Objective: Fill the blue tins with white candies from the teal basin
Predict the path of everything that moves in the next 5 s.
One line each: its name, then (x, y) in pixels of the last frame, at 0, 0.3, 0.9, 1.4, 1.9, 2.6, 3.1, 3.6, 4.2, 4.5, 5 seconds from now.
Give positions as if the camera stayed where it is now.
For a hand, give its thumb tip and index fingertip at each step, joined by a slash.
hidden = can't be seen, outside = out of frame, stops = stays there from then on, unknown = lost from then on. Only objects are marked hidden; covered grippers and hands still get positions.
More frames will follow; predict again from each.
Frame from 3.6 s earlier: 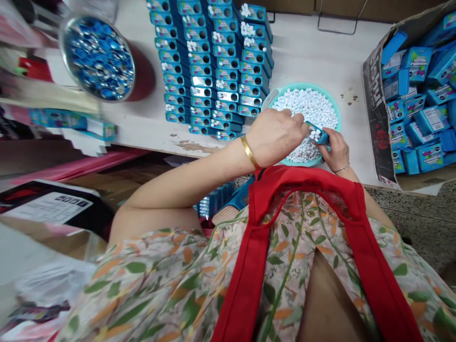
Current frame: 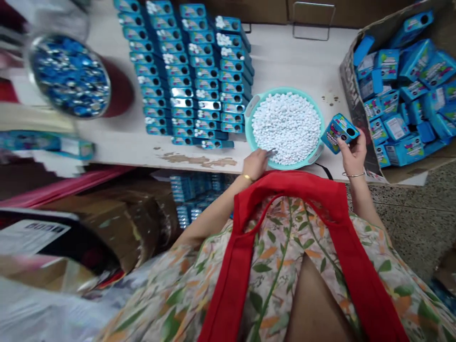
metal scoop: (268, 153) (282, 142) (285, 136) (291, 137) (269, 137) (284, 136) (291, 136) (281, 137) (285, 136) (289, 135) (264, 142)
blue candy tin: (340, 133) (330, 142) (314, 136) (303, 137) (320, 132) (312, 136) (303, 136) (318, 131) (310, 135) (304, 136) (316, 133)
right hand: (339, 141)/(347, 126) (330, 149)/(339, 136) (317, 147)/(315, 132) (307, 147)/(304, 133) (319, 144)/(323, 128) (313, 146)/(312, 132) (305, 146)/(303, 133) (317, 143)/(321, 127) (312, 146)/(310, 132) (306, 146)/(304, 132) (315, 144)/(319, 129)

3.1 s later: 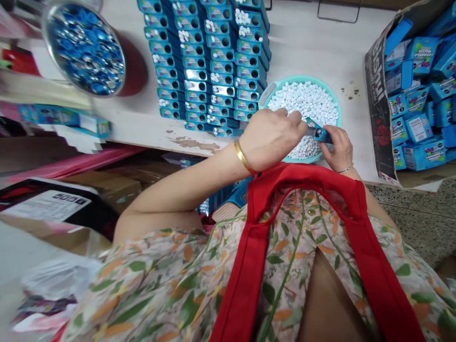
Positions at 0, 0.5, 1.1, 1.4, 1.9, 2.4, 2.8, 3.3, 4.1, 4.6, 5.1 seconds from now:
metal scoop: (309, 131) (294, 129) (301, 129) (306, 129) (276, 134) (296, 136) (303, 129) (308, 131) (299, 135) (304, 130) (302, 119)
blue candy tin: (318, 131) (334, 127) (325, 130) (319, 131) (333, 128) (336, 129) (322, 130) (319, 132) (334, 131) (322, 132) (316, 133)
left hand: (290, 127)/(293, 133) (291, 136)/(294, 132) (288, 134)/(292, 129) (293, 126)/(295, 130) (268, 137)/(270, 134) (287, 138)/(288, 132) (290, 132)/(293, 126) (291, 125)/(293, 129) (289, 138)/(290, 133) (292, 133)/(294, 128) (297, 131)/(291, 120)
right hand: (320, 142)/(319, 127) (332, 139)/(339, 123) (326, 142)/(326, 127) (320, 141)/(320, 127) (330, 141)/(336, 125) (333, 141)/(341, 126) (324, 142)/(323, 126) (321, 143)/(320, 128) (332, 142)/(340, 128) (321, 143)/(321, 127) (316, 143)/(318, 129)

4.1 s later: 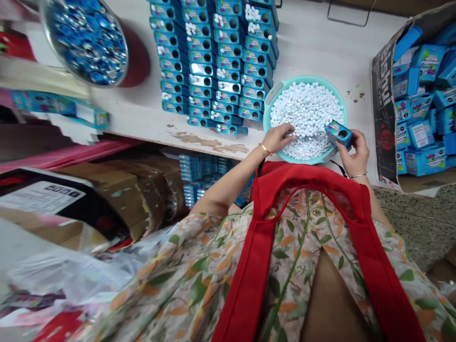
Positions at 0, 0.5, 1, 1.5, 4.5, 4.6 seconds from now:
metal scoop: (303, 136) (310, 131) (310, 121) (283, 123) (321, 130) (319, 128)
blue candy tin: (339, 134) (328, 135) (322, 136) (287, 140) (256, 124) (256, 124)
teal basin of white candies: (306, 120) (306, 120) (306, 120) (309, 120) (336, 111) (336, 111)
left hand: (293, 138)/(294, 134) (298, 134)/(300, 129) (304, 132)/(299, 121) (289, 145)/(280, 135) (321, 131)/(319, 126) (321, 131)/(319, 125)
right hand: (336, 144)/(345, 131) (325, 145)/(326, 130) (321, 145)/(323, 131) (316, 139)/(324, 117) unknown

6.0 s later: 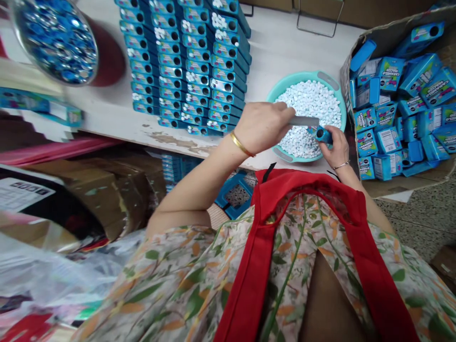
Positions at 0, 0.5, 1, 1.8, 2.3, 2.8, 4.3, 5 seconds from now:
metal scoop: (303, 121) (298, 124) (303, 129) (286, 120) (300, 127) (310, 131) (304, 130) (287, 134)
blue candy tin: (321, 133) (333, 131) (325, 132) (333, 132) (333, 135) (320, 134) (324, 134) (333, 133)
left hand: (283, 124)/(286, 121) (298, 129)/(301, 125) (291, 131)/(295, 125) (280, 125)/(284, 122) (289, 129)/(290, 124) (297, 127)/(297, 131) (292, 131)/(293, 127) (284, 137)/(284, 135)
right hand: (317, 141)/(322, 129) (329, 141)/(341, 130) (322, 142)/(326, 129) (328, 143)/(337, 131) (328, 145)/(338, 134) (316, 143)/(320, 130) (319, 143)/(323, 130) (326, 143)/(336, 131)

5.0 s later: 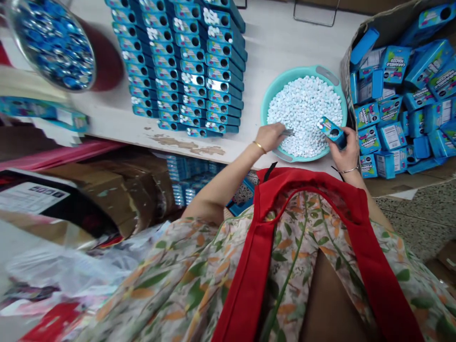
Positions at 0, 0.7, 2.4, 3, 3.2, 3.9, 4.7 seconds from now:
metal scoop: (287, 132) (301, 129) (222, 134) (287, 140) (298, 134) (302, 126) (309, 130)
blue candy tin: (333, 132) (334, 139) (203, 138) (216, 138) stops
blue candy tin: hidden hidden (377, 107) (373, 134) (344, 166) (337, 136) (319, 131)
left hand: (283, 136)/(284, 134) (290, 133)/(291, 126) (226, 142)/(215, 130) (278, 146)/(280, 144) (298, 136)/(299, 131) (291, 133)/(293, 125) (292, 125)/(294, 129)
right hand: (326, 141)/(337, 129) (322, 141)/(329, 129) (362, 103)/(372, 104) (373, 137)/(385, 127) (345, 175)/(345, 157) (332, 145)/(340, 133) (318, 140)/(320, 126)

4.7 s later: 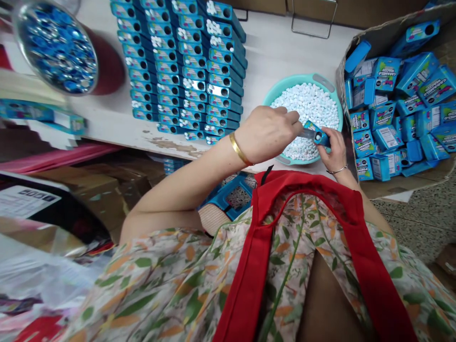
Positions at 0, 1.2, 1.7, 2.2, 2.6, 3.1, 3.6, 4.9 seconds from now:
metal scoop: (306, 133) (302, 129) (292, 121) (291, 131) (295, 127) (306, 131) hidden (306, 132)
blue candy tin: (316, 134) (320, 133) (321, 134) (329, 136) (326, 136) (327, 138) (327, 139) (314, 136)
left hand: (290, 128)/(292, 132) (288, 134)/(288, 129) (276, 127)/(283, 123) (293, 135)/(295, 131) (283, 132)/(285, 125) (293, 126)/(292, 134) (288, 123)/(290, 124) (291, 127)/(293, 134)
right hand: (315, 143)/(317, 129) (318, 143)/(319, 129) (319, 144)/(322, 130) (324, 144)/(332, 134) (322, 144)/(328, 131) unknown

